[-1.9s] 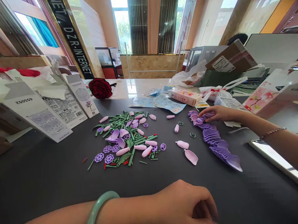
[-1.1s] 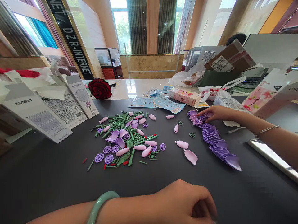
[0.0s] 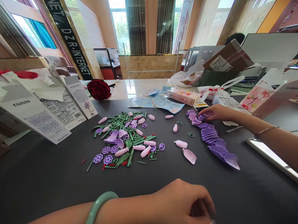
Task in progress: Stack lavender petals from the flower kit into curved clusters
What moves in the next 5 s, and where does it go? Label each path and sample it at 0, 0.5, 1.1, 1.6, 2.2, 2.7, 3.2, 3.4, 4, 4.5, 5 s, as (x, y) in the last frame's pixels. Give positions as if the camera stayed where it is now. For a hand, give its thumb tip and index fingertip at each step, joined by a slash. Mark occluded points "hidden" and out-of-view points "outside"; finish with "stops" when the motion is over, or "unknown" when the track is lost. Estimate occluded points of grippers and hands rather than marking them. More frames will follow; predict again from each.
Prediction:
purple petal: (203, 117) (203, 116) (200, 151) (200, 154) (200, 154) (204, 154) stops
pale lavender petal cluster: hidden hidden hidden hidden (210, 152) (208, 151) (212, 182) (202, 191) (205, 190) (213, 205) (206, 188)
left hand: outside outside/(213, 223) outside outside outside outside (198, 165)/(209, 188) (201, 168)/(215, 189) (231, 202)/(222, 203) (226, 205)/(216, 216) (217, 182)/(217, 191)
right hand: (206, 118)/(199, 116) (205, 116)/(201, 114) (205, 156)/(191, 149) (209, 162)/(191, 151) (211, 158)/(196, 148) (209, 152)/(215, 158) (215, 184)/(211, 188) unknown

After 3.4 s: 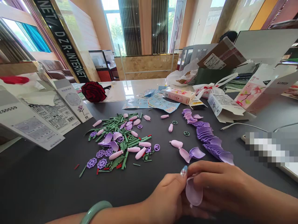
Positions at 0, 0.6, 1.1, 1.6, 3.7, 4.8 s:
pale lavender petal cluster: (194, 192) (197, 190) (204, 206) (198, 188) (182, 171) (186, 174)
pale lavender petal: (185, 155) (185, 155) (185, 155) (184, 154) (191, 171) hidden
left hand: (192, 168)/(207, 188) (220, 203)/(214, 203) (215, 206)/(208, 217) (207, 182)/(210, 191) (182, 152)/(187, 175) (187, 156)/(191, 180)

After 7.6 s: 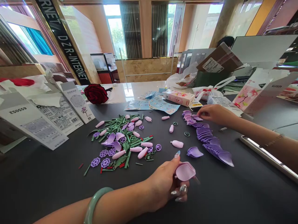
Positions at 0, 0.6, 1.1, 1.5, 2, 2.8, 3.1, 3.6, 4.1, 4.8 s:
pale lavender petal cluster: (185, 171) (180, 169) (179, 167) (178, 168) (179, 168) (185, 169) stops
pale lavender petal: hidden (177, 157) (180, 164) hidden hidden hidden hidden hidden hidden hidden
pale lavender petal: hidden hidden hidden hidden hidden hidden (194, 121) (193, 122) (194, 164) hidden
left hand: (177, 151)/(192, 180) (167, 148)/(182, 170) (170, 149)/(182, 171) (174, 152)/(183, 171) (181, 149)/(181, 170) (186, 157)/(183, 176) (185, 158)/(184, 176) (186, 158)/(185, 176) (182, 154)/(185, 174) (185, 151)/(185, 170)

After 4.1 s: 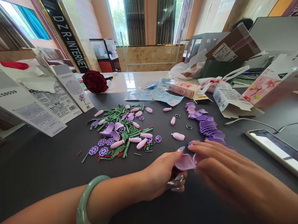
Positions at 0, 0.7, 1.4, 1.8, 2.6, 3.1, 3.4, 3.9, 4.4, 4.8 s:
pale lavender petal cluster: (185, 162) (187, 163) (189, 164) (201, 184) (199, 183) (190, 172) (191, 174) (190, 173) (186, 165) (186, 166)
left hand: (184, 148)/(185, 168) (188, 145)/(186, 164) (188, 146)/(188, 164) (217, 179)/(206, 181) (218, 191)/(207, 188) (203, 159)/(190, 173) (204, 164)/(191, 177) (203, 162)/(191, 177) (191, 151)/(188, 171) (194, 153)/(190, 170)
right hand: (214, 172)/(198, 170) (194, 168)/(179, 165) (182, 177)/(181, 155) outside/(182, 152) (182, 204)/(184, 162) (195, 127)/(186, 120) (192, 110)/(190, 111) (191, 112)/(190, 115) (192, 111)/(189, 111) (192, 111)/(188, 107)

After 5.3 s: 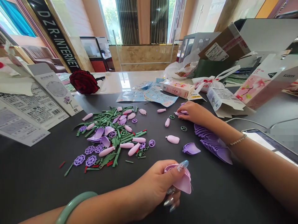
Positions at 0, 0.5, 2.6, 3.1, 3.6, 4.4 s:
pale lavender petal cluster: (181, 178) (181, 178) (163, 153) (162, 158) (160, 157) (158, 156)
pale lavender petal: (183, 112) (181, 112) hidden (162, 156) (160, 155) hidden
left hand: (192, 166)/(184, 182) (194, 167)/(184, 180) (171, 147)/(181, 158) unknown

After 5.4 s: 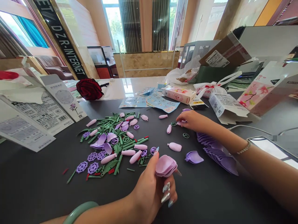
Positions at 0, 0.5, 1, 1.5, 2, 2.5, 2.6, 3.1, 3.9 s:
pale lavender petal cluster: (166, 166) (166, 166) (164, 167) (167, 169) (168, 167) (169, 167) (170, 168) (172, 171) (179, 179)
pale lavender petal: (182, 121) (179, 115) (159, 160) (162, 162) hidden hidden hidden hidden hidden
left hand: (155, 152)/(177, 175) (154, 152)/(176, 175) (152, 151)/(174, 173) (151, 152)/(172, 172) (162, 150)/(170, 174) (163, 150)/(170, 172) (165, 152)/(171, 174) (167, 151)/(173, 176) (170, 160)/(177, 181)
right hand: (180, 123)/(176, 124) (175, 115)/(170, 117) (165, 158)/(157, 161) (162, 166)/(161, 163) (163, 143)/(162, 147) (186, 120)/(186, 121) (186, 119)/(187, 121) (182, 118)/(184, 121) (182, 169)/(172, 154)

